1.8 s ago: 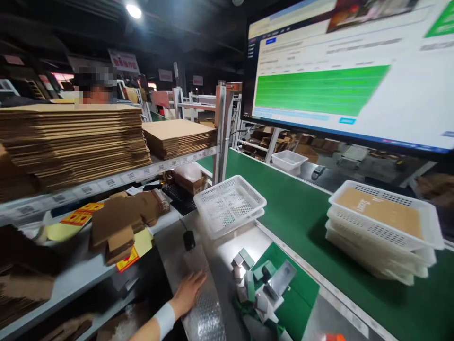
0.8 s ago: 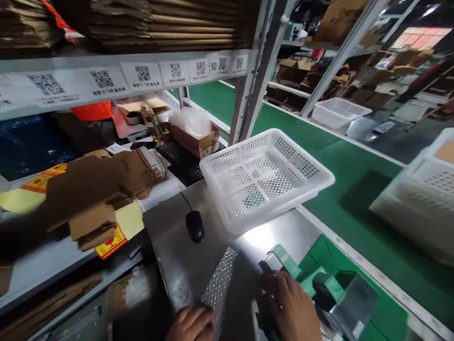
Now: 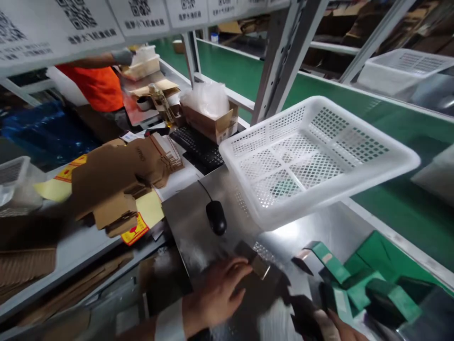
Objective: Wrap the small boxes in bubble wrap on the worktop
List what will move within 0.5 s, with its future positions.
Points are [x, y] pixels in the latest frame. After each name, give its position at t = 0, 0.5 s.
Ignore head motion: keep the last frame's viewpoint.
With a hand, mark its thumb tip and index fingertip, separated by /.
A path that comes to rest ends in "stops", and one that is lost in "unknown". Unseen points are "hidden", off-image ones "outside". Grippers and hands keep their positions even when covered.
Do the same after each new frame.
small dark brown box: [254, 260] [266, 273]
left hand: [242, 292]/[253, 276] [250, 271]/[263, 266]

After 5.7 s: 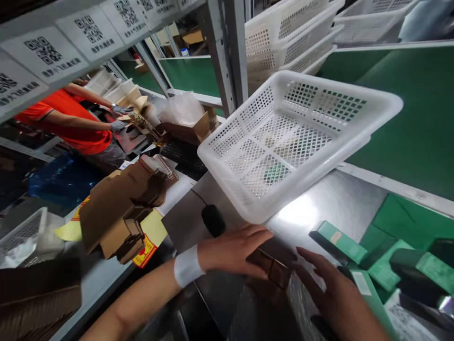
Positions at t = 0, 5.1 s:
clear bubble wrap sheet: [264, 313] [275, 301]
left hand: [271, 283]/[274, 232] outside/[276, 251]

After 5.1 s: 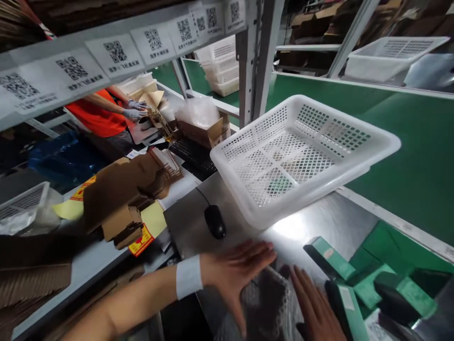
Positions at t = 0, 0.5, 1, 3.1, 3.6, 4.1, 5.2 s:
clear bubble wrap sheet: [268, 301] [262, 293] [261, 293] hidden hidden [263, 264] [264, 264]
left hand: outside/[273, 256] [250, 305]/[264, 260] [248, 315]/[266, 266] unknown

